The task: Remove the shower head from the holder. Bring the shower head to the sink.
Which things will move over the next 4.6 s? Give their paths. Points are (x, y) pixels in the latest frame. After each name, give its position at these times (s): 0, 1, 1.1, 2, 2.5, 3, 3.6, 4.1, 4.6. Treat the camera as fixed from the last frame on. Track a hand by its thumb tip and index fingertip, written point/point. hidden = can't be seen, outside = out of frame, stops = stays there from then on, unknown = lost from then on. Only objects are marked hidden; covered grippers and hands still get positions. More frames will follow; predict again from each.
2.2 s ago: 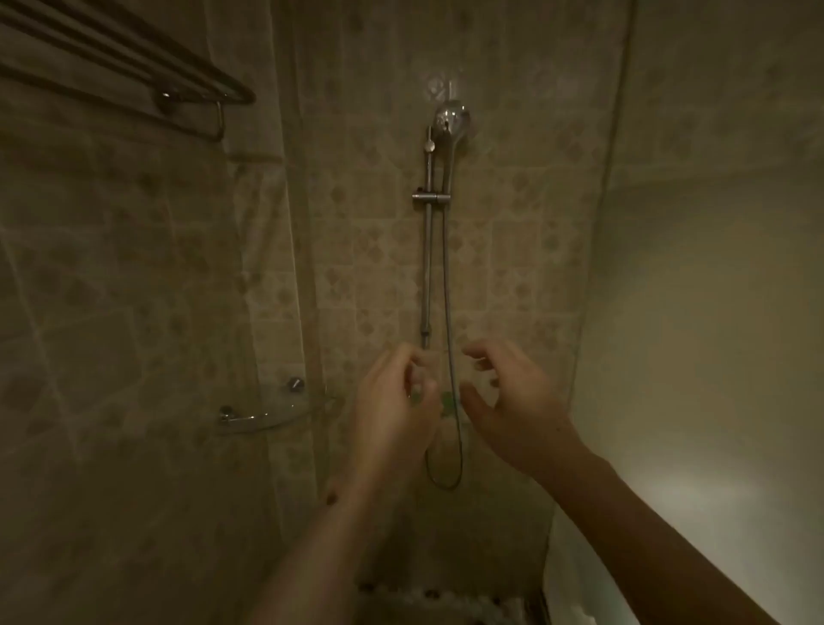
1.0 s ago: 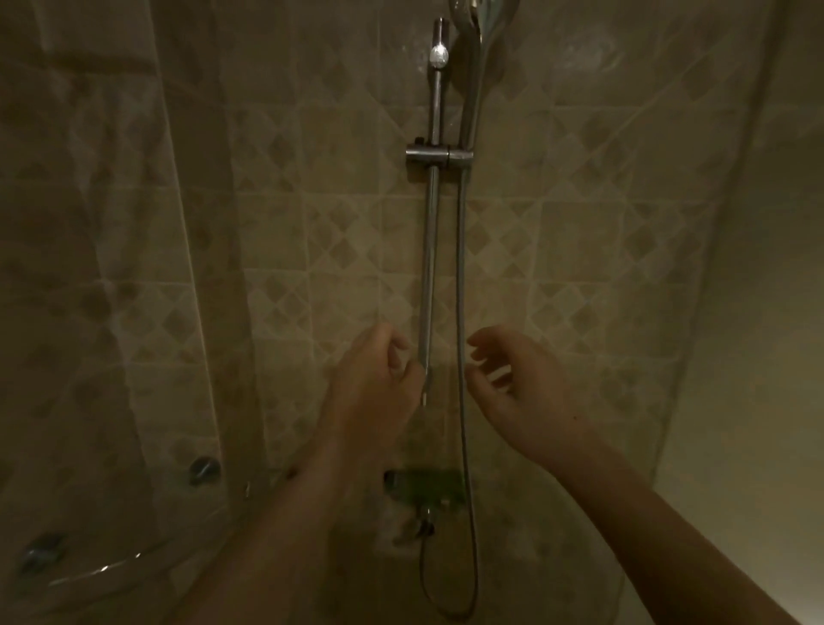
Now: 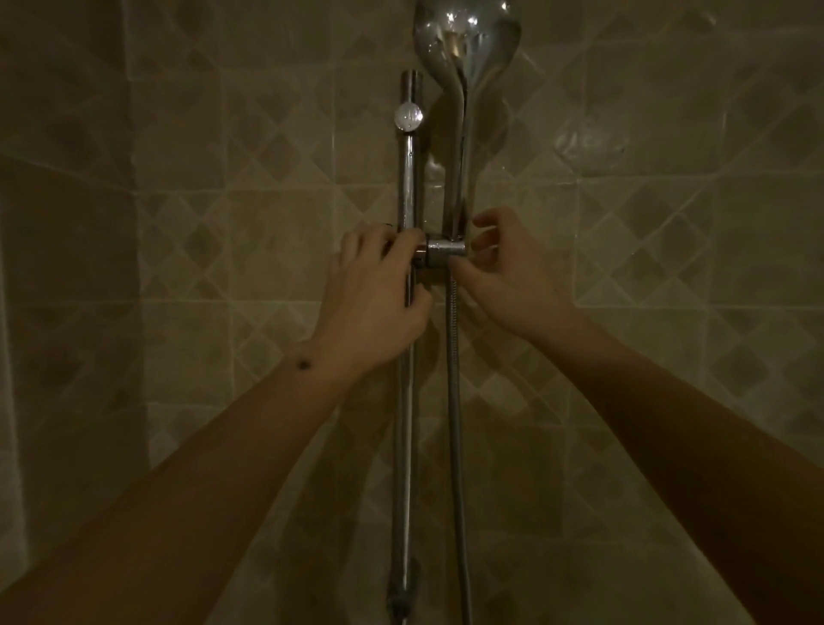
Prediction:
chrome shower head: (465, 90) (337, 173) (303, 316) hidden hidden outside outside outside outside
metal shower hose: (457, 464) (497, 519) (494, 601) outside hidden outside hidden outside outside
left hand: (420, 287)/(417, 241) (401, 287)/(387, 257) (383, 371)/(374, 343) outside outside outside outside outside outside
right hand: (444, 252)/(469, 219) (410, 286)/(401, 266) (386, 412)/(374, 381) unknown

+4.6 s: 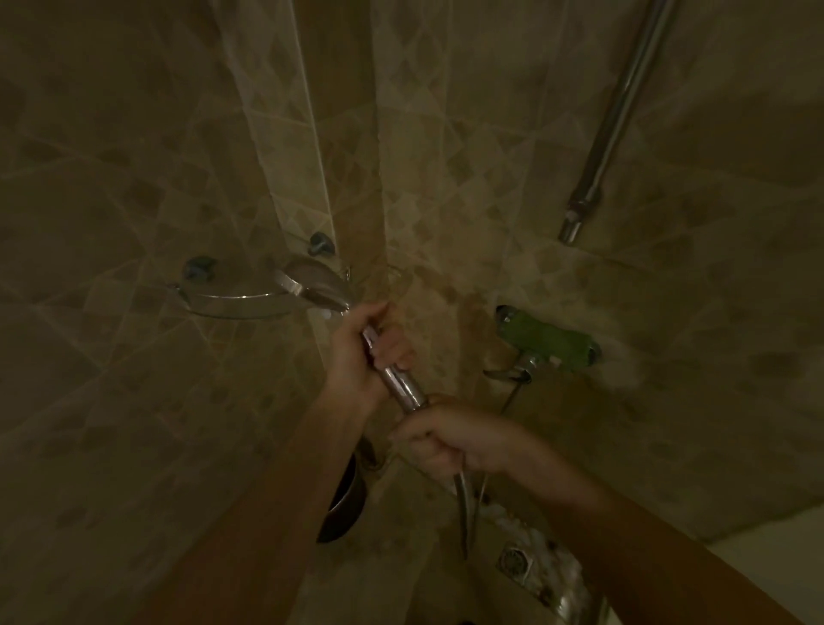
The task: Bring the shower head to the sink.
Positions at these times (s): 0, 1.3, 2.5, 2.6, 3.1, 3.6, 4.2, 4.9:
chrome shower head: (350, 311) (398, 290) (344, 292) (343, 292) (344, 293) (376, 284) (375, 287) (376, 292)
metal shower hose: (466, 544) (461, 522) (453, 513) (452, 515) (429, 539) (443, 519) (423, 540) (446, 537)
left hand: (390, 301)/(390, 319) (425, 324)/(424, 319) (396, 302)/(387, 326) (396, 301)/(386, 326) (394, 299)/(386, 328) (421, 312)/(417, 314) (418, 307)/(415, 321) (430, 328)/(407, 325)
right hand: (388, 436)/(425, 431) (409, 394)/(403, 404) (399, 381)/(398, 388) (399, 380)/(399, 379) (385, 403)/(393, 413) (396, 393)/(394, 400) (398, 400)/(411, 399) (415, 405)/(428, 404)

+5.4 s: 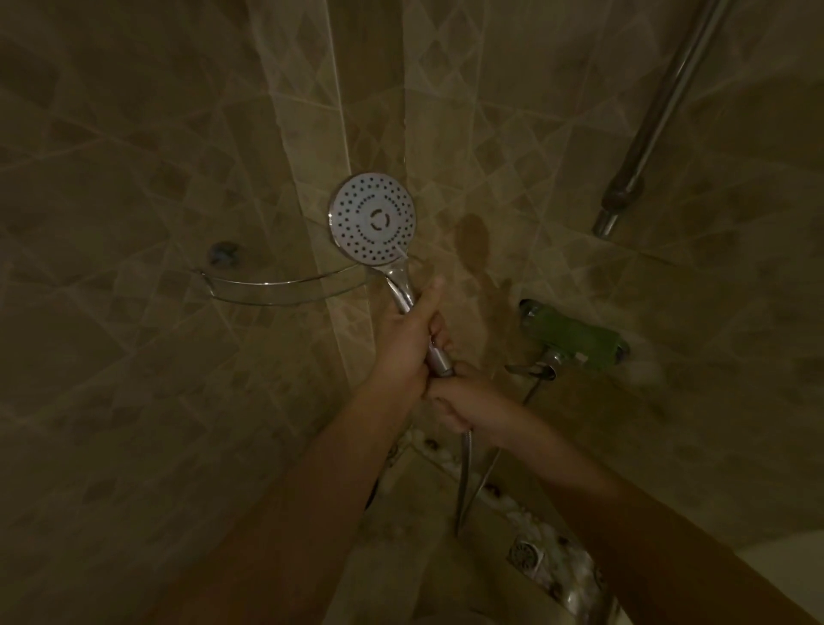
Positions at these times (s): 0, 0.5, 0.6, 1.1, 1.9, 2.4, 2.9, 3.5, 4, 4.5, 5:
chrome shower head: (397, 276) (411, 268) (392, 279) (383, 282) (421, 272) (393, 287) (384, 301) (378, 270) (383, 308) (375, 331) (368, 328)
metal shower hose: (460, 526) (468, 516) (471, 522) (461, 543) (459, 514) (462, 527) (476, 509) (473, 519) (502, 530) (542, 551) (484, 505)
left hand: (444, 280)/(433, 311) (457, 299)/(439, 279) (456, 307)/(440, 289) (434, 291)/(457, 286) (458, 296)/(441, 278) (441, 280)/(442, 308) (423, 315)/(418, 316) (428, 301)/(412, 281) (420, 318)/(417, 340) (411, 335)/(410, 362) (396, 338)/(392, 363)
right hand: (424, 396)/(439, 398) (432, 381)/(435, 388) (431, 382)/(431, 387) (419, 412)/(442, 404) (425, 386)/(439, 388) (422, 404)/(437, 406) (439, 381)/(436, 384) (451, 375)/(458, 387) (477, 403)/(480, 395) (494, 413)/(498, 409) (485, 392)/(493, 397)

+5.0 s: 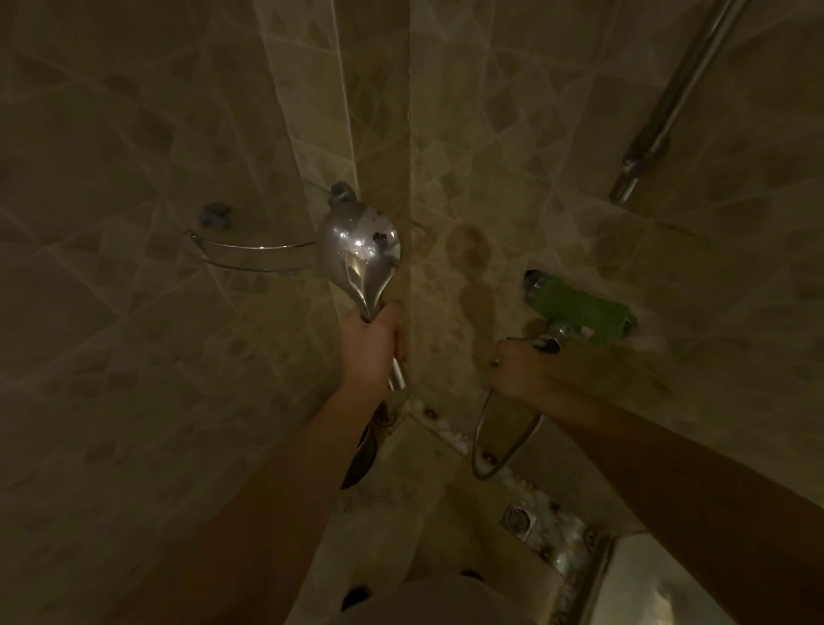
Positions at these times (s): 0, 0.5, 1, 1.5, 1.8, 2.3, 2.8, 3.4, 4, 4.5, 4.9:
chrome shower head: (367, 296) (457, 171) outside outside outside outside outside outside outside outside hidden
metal shower hose: (482, 475) (524, 416) (822, 120) outside outside outside outside outside hidden hidden hidden
left hand: (396, 308)/(392, 334) (498, 181)/(483, 229) outside outside outside outside outside outside outside outside outside
right hand: (487, 364)/(495, 370) (576, 181)/(600, 201) outside unknown

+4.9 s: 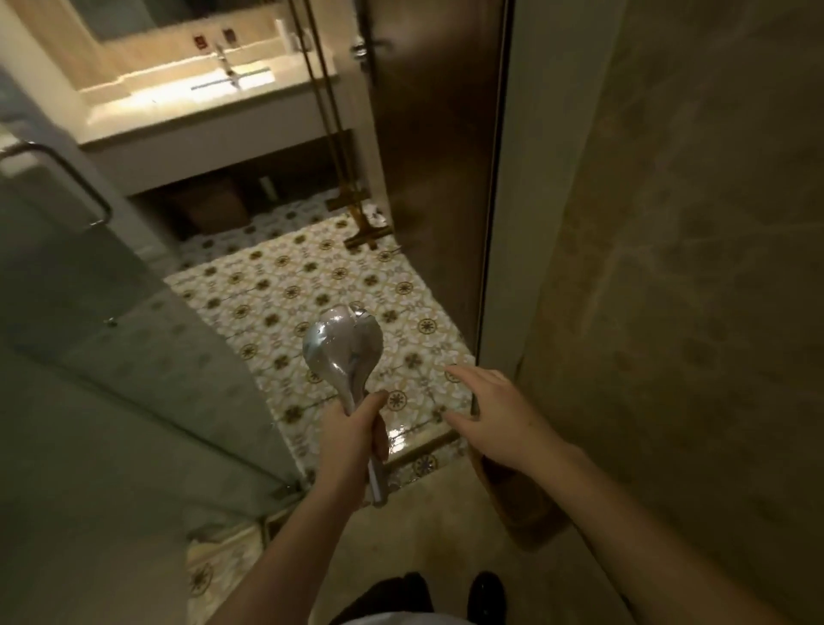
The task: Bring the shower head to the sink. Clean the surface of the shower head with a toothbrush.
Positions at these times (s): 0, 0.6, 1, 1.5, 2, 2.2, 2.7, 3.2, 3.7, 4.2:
chrome shower head: (352, 387) (285, 321) (235, 256) (205, 216) (190, 148) (182, 137) (157, 105) (146, 93) (138, 95) (128, 100)
left hand: (383, 394)/(376, 430) (314, 324)/(305, 334) (256, 256)/(250, 266) (225, 216)/(220, 223) (206, 148)/(203, 152) (199, 139)/(196, 140) (171, 107)/(166, 108) (157, 94)/(154, 95) (145, 96)/(139, 97) (128, 102)/(126, 104)
right hand: (442, 407)/(446, 359) (370, 323)/(370, 301) (292, 259)/(294, 245) (244, 217)/(242, 207) (226, 149)/(224, 145) (222, 136)/(220, 133) (186, 107)/(187, 105) (177, 102)/(179, 102) (167, 90)/(169, 93) (154, 99)/(161, 101)

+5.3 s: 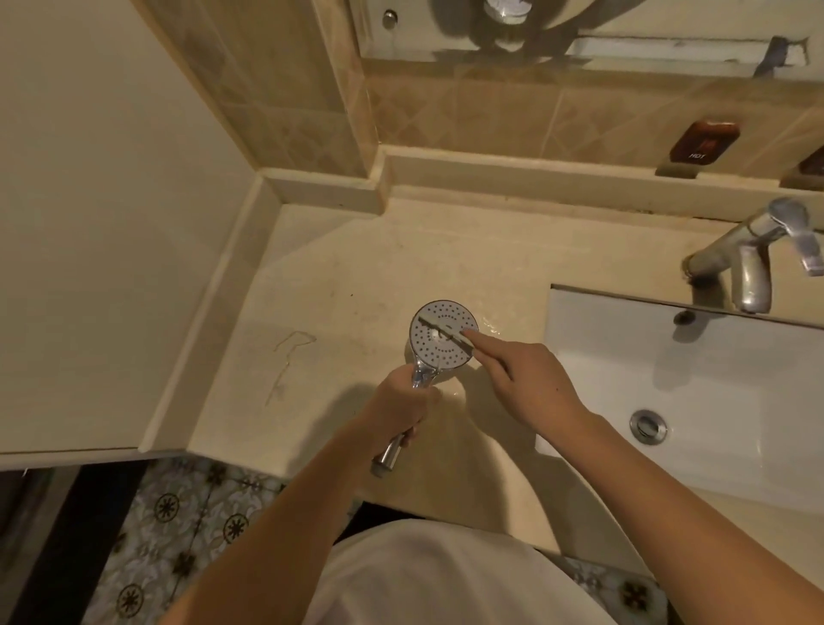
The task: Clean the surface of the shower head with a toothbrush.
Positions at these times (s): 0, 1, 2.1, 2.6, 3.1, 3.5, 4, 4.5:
chrome shower head: (424, 371) (409, 387) (403, 383) (402, 388) (403, 402) (398, 404) (401, 391) (401, 394)
white toothbrush with dark bristles: (461, 341) (450, 345) (441, 355) (450, 396) (455, 391) (448, 408) (450, 383) (469, 346)
left hand: (439, 392)/(435, 387) (423, 412)/(421, 399) (398, 411)/(417, 389) (400, 419)/(409, 404) (406, 426)/(412, 408) (406, 424)/(406, 421) (419, 414)/(411, 396) (414, 414)/(410, 404)
right hand: (479, 350)/(462, 328) (465, 359)/(444, 336) (463, 371)/(439, 342) (469, 408)/(443, 395) (468, 399)/(450, 391) (462, 412)/(450, 414) (461, 393)/(454, 392) (473, 360)/(471, 373)

